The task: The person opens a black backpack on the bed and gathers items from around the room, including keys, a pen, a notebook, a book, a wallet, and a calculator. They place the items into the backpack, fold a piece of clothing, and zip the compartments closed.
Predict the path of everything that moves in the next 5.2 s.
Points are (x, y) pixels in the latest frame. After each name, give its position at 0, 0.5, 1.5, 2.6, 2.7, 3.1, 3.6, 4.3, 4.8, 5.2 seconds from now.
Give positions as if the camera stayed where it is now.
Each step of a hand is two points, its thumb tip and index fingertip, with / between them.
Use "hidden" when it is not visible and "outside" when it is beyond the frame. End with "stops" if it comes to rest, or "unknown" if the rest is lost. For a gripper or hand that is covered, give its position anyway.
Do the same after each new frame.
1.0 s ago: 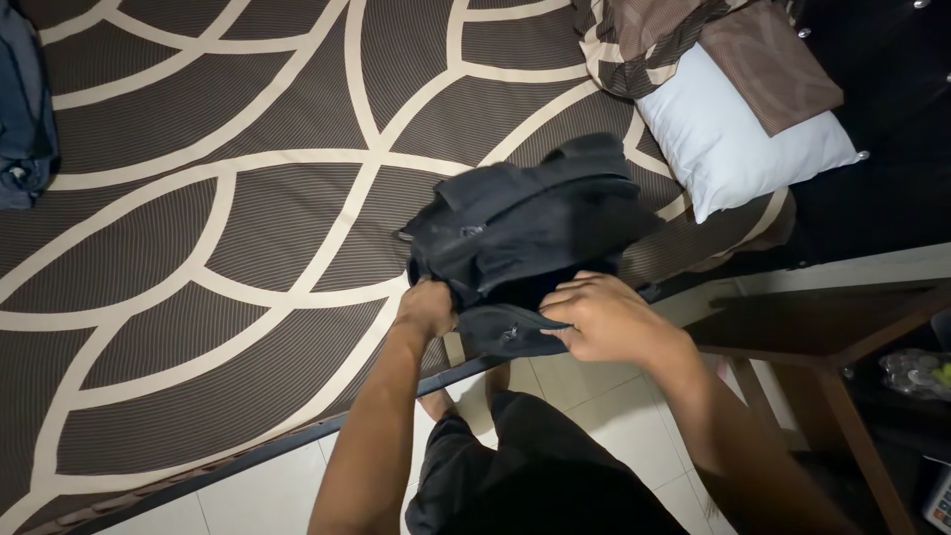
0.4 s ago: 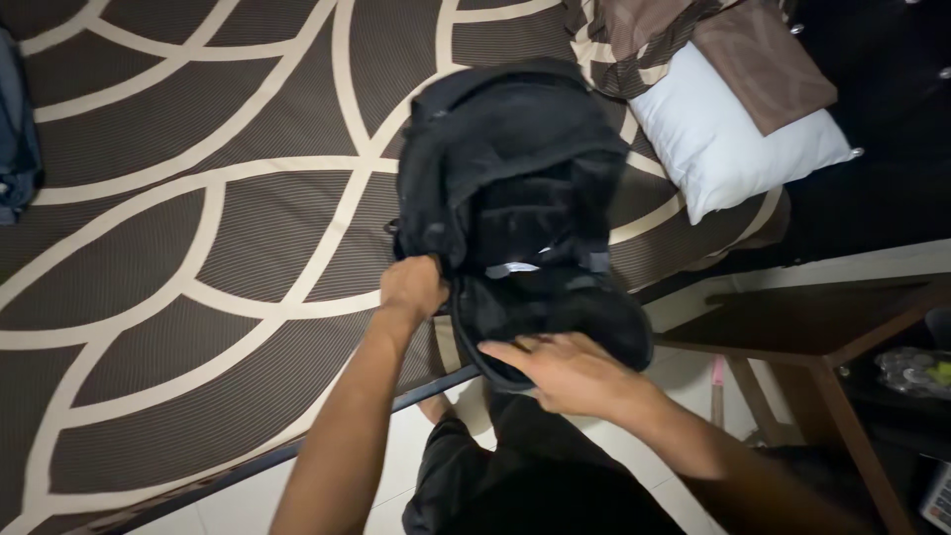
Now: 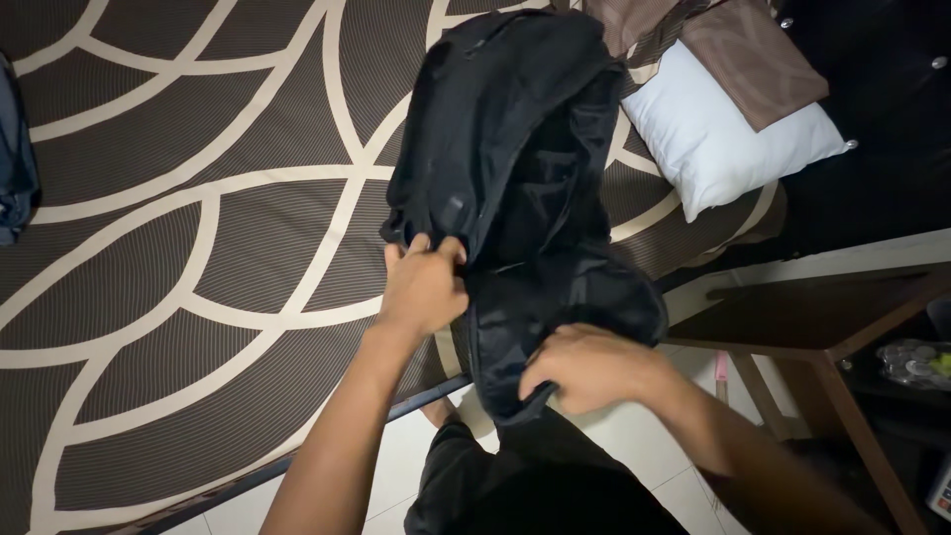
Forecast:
black backpack: (513, 201) (498, 220) (397, 215) (382, 259) (388, 258) (396, 264) (386, 258) (396, 256) (380, 235) (385, 206)
left hand: (453, 290)/(454, 263) (462, 334)/(458, 316) (411, 285)/(410, 296) (323, 233)/(301, 235) (333, 214)/(322, 224) (314, 255)/(305, 272) (304, 202)/(283, 194) (282, 161)/(281, 169) (404, 196)/(406, 192) (302, 217)/(281, 209)
right hand: (569, 397)/(523, 397) (547, 380)/(502, 363) (376, 282)/(367, 278) (314, 195)/(311, 189) (312, 191)/(309, 184) (338, 161)/(335, 158) (336, 154)/(338, 148) (426, 151)/(429, 151) (426, 212)/(402, 162) (467, 185)/(467, 173)

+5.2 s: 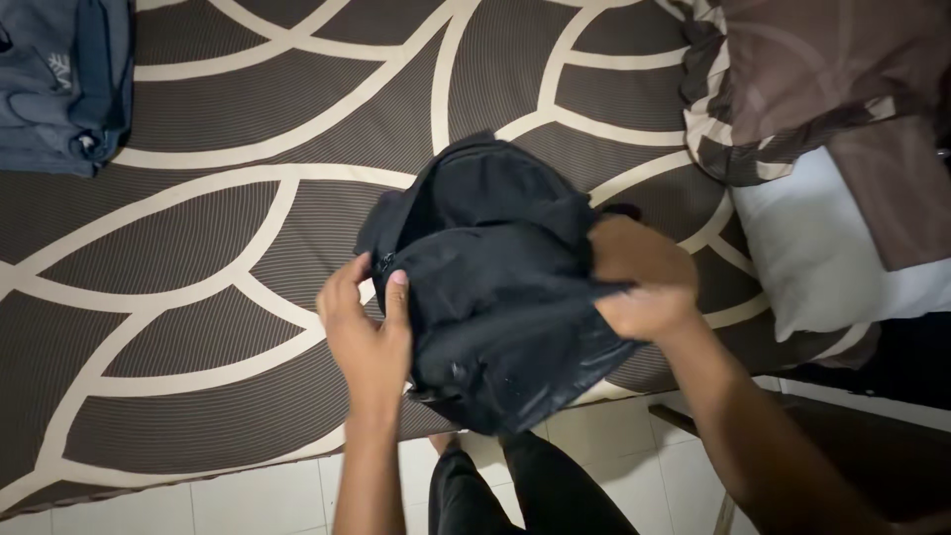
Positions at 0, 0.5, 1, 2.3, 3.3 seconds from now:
black backpack: (498, 285) (575, 319) (621, 345) (600, 350) (587, 255)
left hand: (405, 273)/(385, 259) (482, 301)/(467, 309) (519, 337)/(504, 337) (619, 296)/(595, 289) (450, 376)/(511, 289)
right hand: (588, 281)/(596, 273) (673, 435)/(662, 400) (526, 366)/(514, 328) (666, 253)/(676, 253) (860, 391)/(764, 305)

